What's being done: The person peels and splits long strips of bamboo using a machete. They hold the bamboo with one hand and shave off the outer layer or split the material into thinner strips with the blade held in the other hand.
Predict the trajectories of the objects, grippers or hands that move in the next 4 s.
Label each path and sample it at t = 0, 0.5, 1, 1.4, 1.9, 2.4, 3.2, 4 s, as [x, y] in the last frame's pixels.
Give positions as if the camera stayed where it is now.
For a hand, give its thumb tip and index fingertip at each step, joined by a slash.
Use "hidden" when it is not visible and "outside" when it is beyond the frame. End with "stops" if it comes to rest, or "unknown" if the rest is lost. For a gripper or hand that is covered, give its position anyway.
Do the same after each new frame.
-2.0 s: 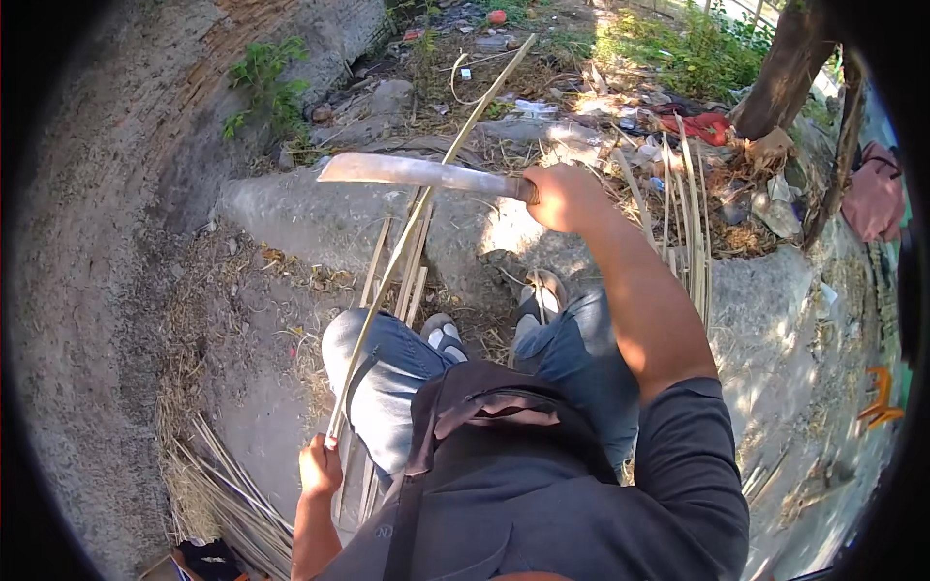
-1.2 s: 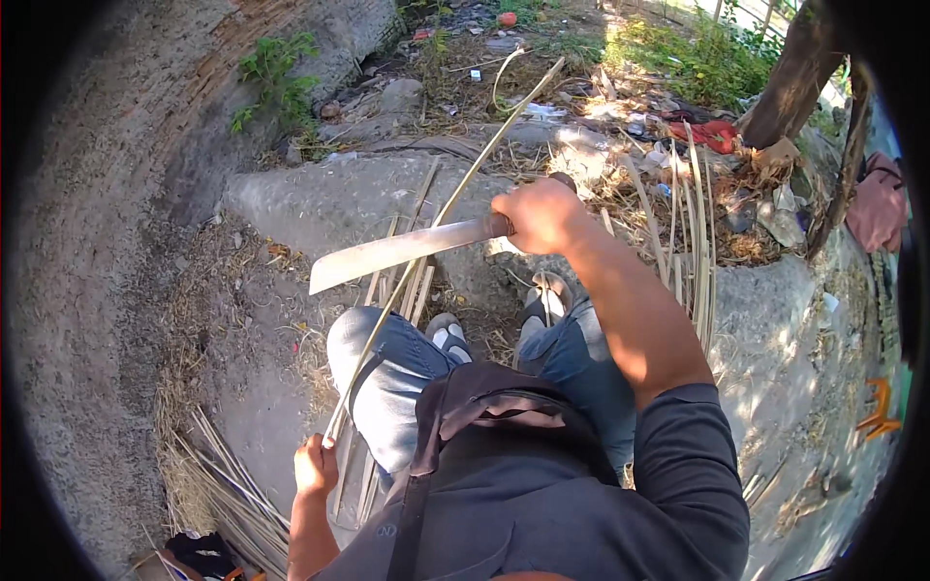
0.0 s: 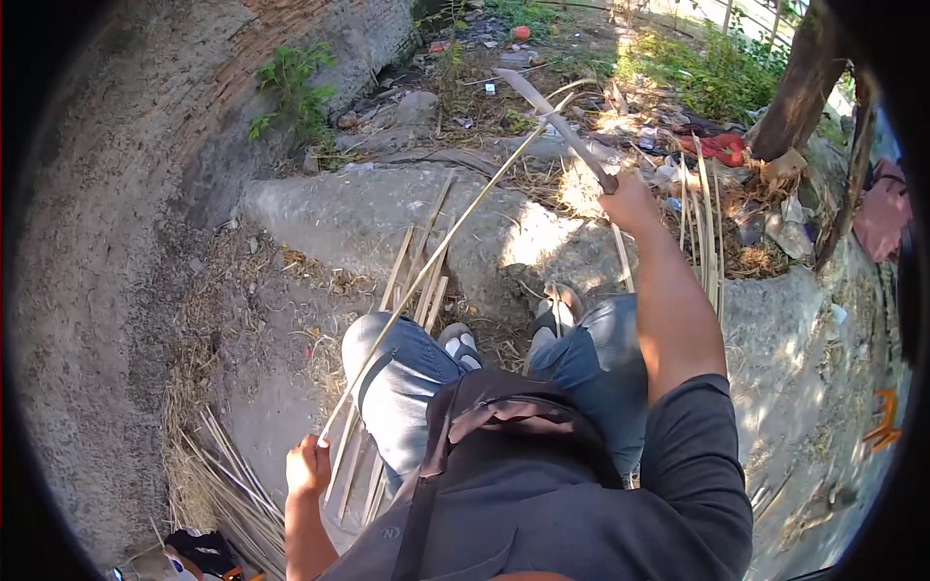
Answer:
machete with wooden handle: [565, 131] [575, 147] [469, 186] [521, 159] [588, 128] [601, 131] [492, 90] [585, 71]
long bamboo strip: [442, 247] [435, 226] [439, 244] [433, 262] [438, 288] [348, 190] [450, 217] [551, 151]
left hand: [323, 440]/[320, 449] [328, 429]/[322, 441] [318, 447]/[316, 453] [322, 454]/[319, 460] [298, 478]/[294, 481] [326, 429]/[329, 444] [423, 344]/[417, 355] [423, 389]/[422, 398]
right hand: [603, 193]/[610, 189] [575, 191]/[584, 192] [560, 208]/[561, 194] [582, 210]/[585, 201] [612, 191]/[618, 186] [585, 181]/[596, 188] [438, 186]/[452, 191] [539, 162]/[546, 160]

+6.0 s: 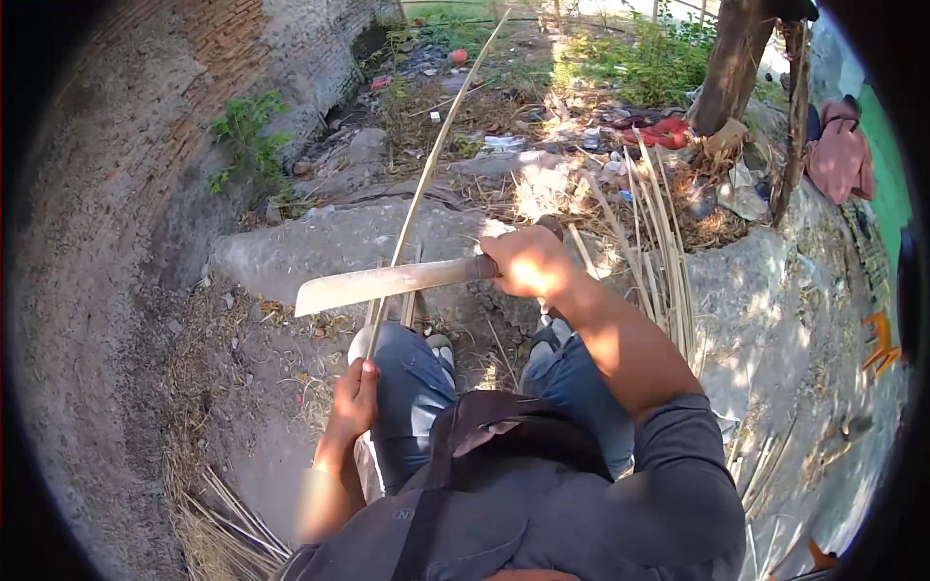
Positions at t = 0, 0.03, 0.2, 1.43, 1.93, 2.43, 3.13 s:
machete with wooden handle: [430, 275] [435, 273] [460, 191] [426, 286] [423, 289] [433, 262] [425, 264]
long bamboo strip: [413, 211] [418, 218] [442, 233] [423, 271] [417, 269] [423, 260] [416, 254]
left hand: [371, 362]/[377, 379] [370, 365]/[375, 381] [372, 380]/[370, 395] [352, 438]/[350, 452] stops
right hand: [497, 268]/[497, 251] [505, 266]/[503, 249] [531, 237]/[535, 228] [504, 268]/[503, 261] [503, 277]/[500, 263] [509, 261]/[508, 252] [514, 259]/[513, 248]

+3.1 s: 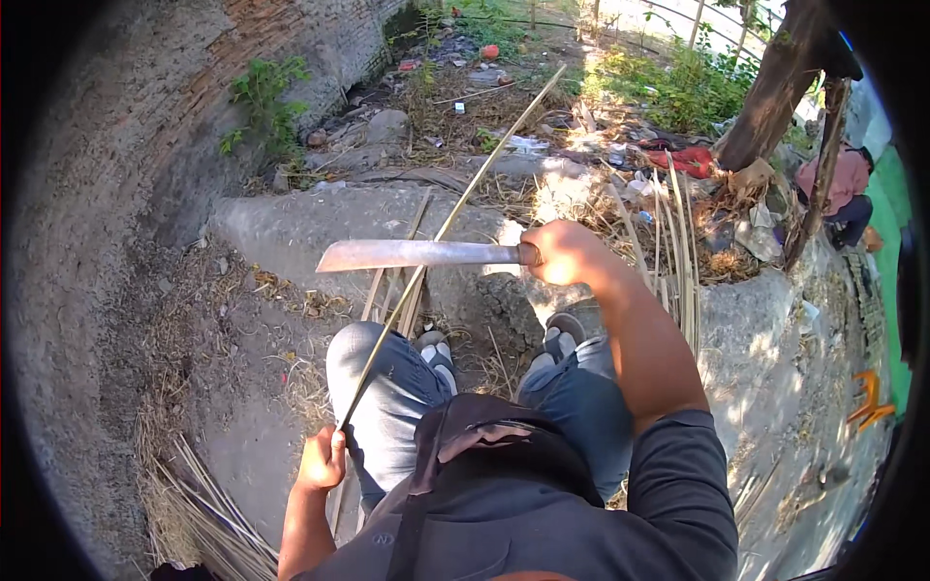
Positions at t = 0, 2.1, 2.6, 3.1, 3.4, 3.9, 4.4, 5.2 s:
machete with wooden handle: [448, 253] [474, 194] [476, 194] [462, 193] [462, 195] [481, 193] [510, 172] [437, 264]
long bamboo strip: [437, 240] [466, 291] [465, 297] [460, 291] [464, 293] [471, 293] [470, 278] [449, 267]
right hand: [544, 262]/[544, 250] [480, 280]/[475, 270] [478, 282]/[477, 270] [474, 280]/[470, 268] [479, 280]/[475, 269] [490, 274]/[485, 264] [485, 245]/[480, 240] [521, 276]/[524, 263]

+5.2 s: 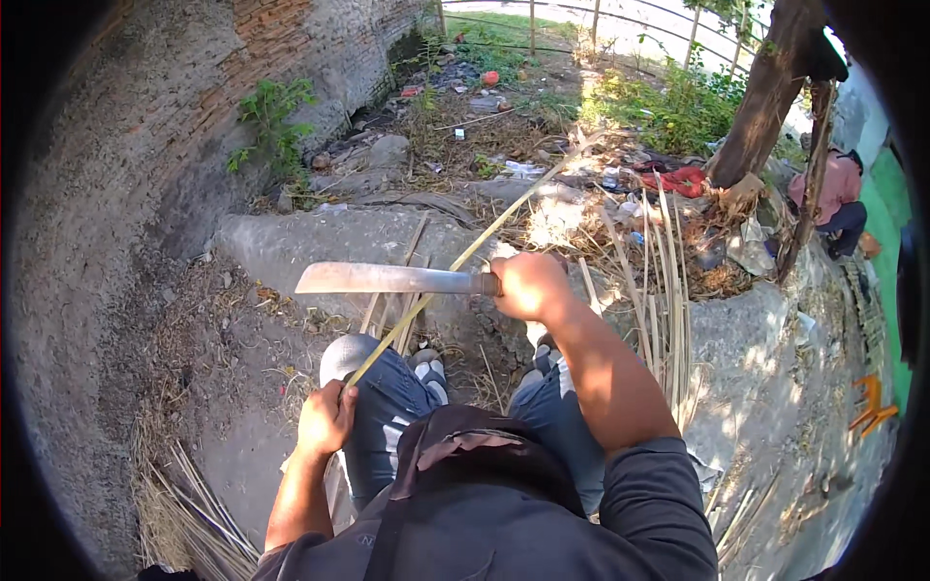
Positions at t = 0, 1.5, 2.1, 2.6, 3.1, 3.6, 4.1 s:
machete with wooden handle: [426, 280] [426, 270] [413, 294] [422, 278] [434, 259] [451, 227] [440, 232]
long bamboo strip: [437, 283] [425, 287] [425, 273] [429, 263] [431, 263] [427, 258] [438, 257]
right hand: [504, 292]/[507, 280] [500, 290]/[500, 281] [490, 292]/[487, 286] [498, 286]/[499, 278] [504, 281]/[506, 272] [523, 259]/[527, 251] [520, 259]/[522, 251]

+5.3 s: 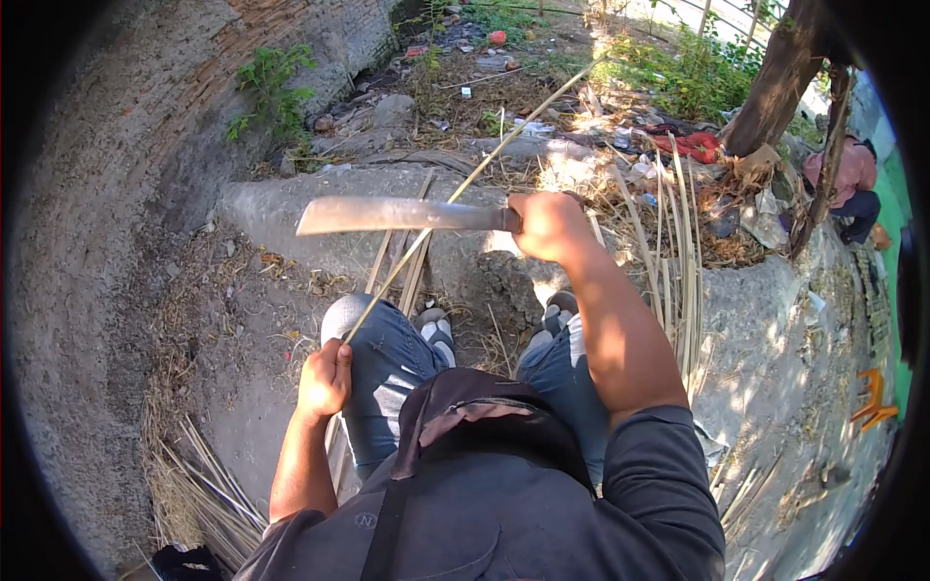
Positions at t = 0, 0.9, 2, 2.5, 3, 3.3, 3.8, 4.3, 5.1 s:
machete with wooden handle: [439, 215] [478, 140] [608, 156] [606, 153] [619, 154] [616, 160] [604, 156] stops
long bamboo strip: [437, 215] [441, 197] [480, 239] [481, 238] [494, 234] [484, 246] [470, 251] [486, 235] [468, 252]
left hand: [346, 345]/[346, 356] [345, 341]/[347, 353] [129, 62]/outside unknown
right hand: [518, 222]/[521, 215] [531, 210]/[544, 210] [565, 168]/[575, 170] [564, 169]/[566, 167] [574, 168]/[577, 165] [572, 174]/[578, 174] [564, 163]/[567, 164] stops

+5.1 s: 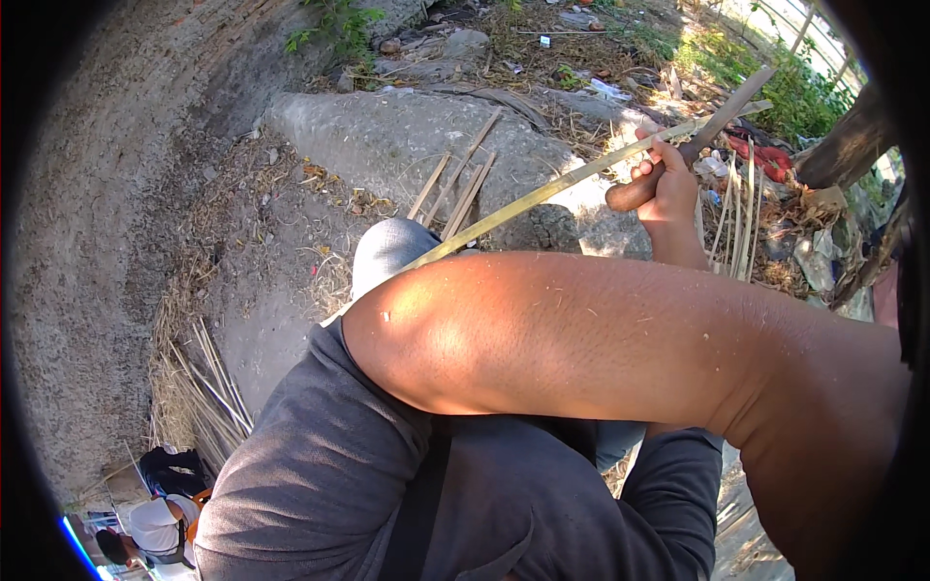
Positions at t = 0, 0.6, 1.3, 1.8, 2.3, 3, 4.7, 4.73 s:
machete with wooden handle: [699, 141] [698, 148] [700, 146] [700, 141] [656, 92] [561, 94] [551, 100] [549, 101]
long bamboo strip: [530, 200] [529, 206] [532, 202] [557, 190] [514, 163] [497, 159] [470, 148] [469, 149]
right hand: [654, 136]/[660, 137] [656, 144]/[662, 142] [659, 140]/[663, 146] [653, 141]/[656, 134] [617, 149]/[620, 145] [606, 172]/[613, 166] stops

